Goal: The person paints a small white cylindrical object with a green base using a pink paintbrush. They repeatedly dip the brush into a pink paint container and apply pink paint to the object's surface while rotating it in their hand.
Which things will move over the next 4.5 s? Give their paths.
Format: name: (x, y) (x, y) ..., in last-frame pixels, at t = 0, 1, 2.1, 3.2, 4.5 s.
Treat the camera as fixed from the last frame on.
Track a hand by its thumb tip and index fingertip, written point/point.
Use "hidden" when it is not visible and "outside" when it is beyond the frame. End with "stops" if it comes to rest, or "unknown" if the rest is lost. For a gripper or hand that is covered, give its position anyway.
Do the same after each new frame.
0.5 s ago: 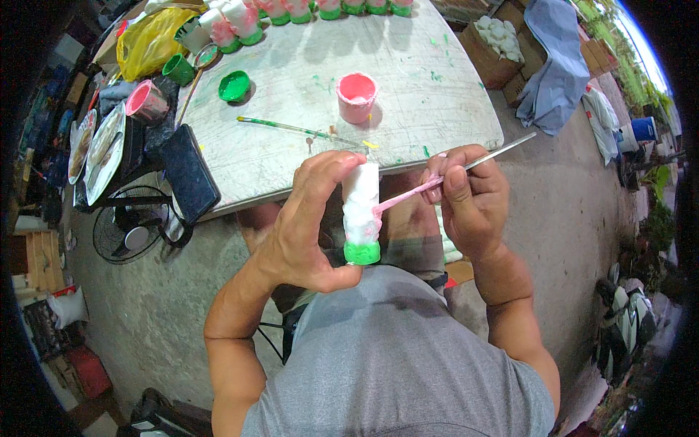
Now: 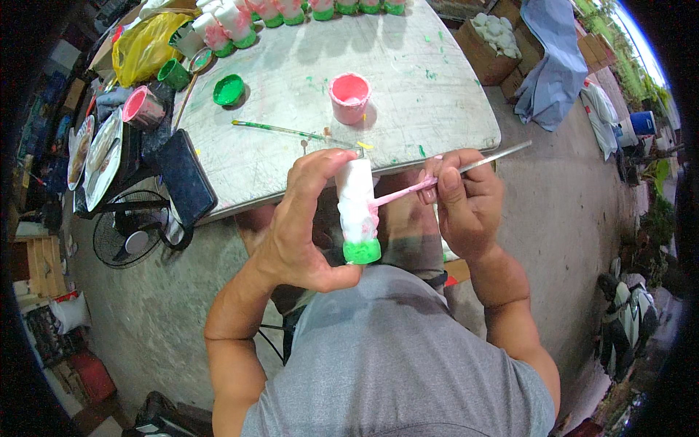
white cylindrical figurine with green base: (357, 211) (357, 207) (350, 201) (330, 176) (333, 185)
pink paintbrush with clear handle: (450, 175) (459, 194) (460, 214) (429, 78) (441, 205)
left hand: (352, 251)/(346, 151) (363, 244)/(340, 146) (360, 251)/(318, 141) (349, 229)/(286, 124) (345, 218)/(303, 141)
right hand: (446, 174)/(437, 173) (448, 192)/(444, 186) (447, 214)/(449, 208) (414, 83)/(412, 77) (428, 206)/(433, 194)

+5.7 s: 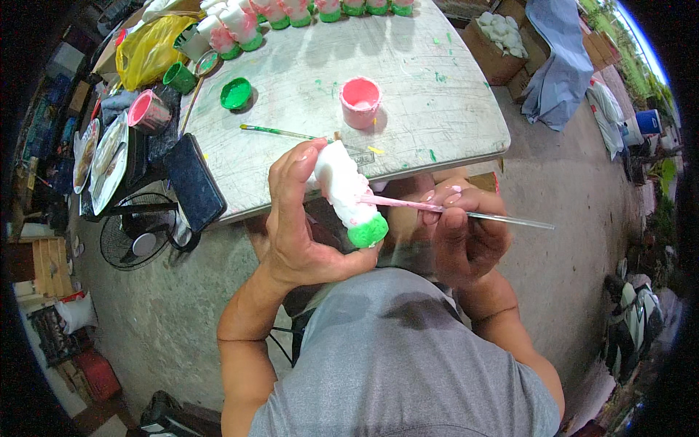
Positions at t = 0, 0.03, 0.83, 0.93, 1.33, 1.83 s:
pink paintbrush with clear handle: (455, 211) (455, 213) (455, 223) (453, 222) (457, 219) (449, 235)
left hand: (365, 231)/(314, 142) (364, 229)/(317, 141) (360, 227)/(336, 145) stops
right hand: (445, 212)/(453, 202) (443, 214)/(452, 204) (434, 222)/(443, 212) (435, 222)/(441, 212) (444, 220)/(446, 211) (434, 224)/(431, 223)

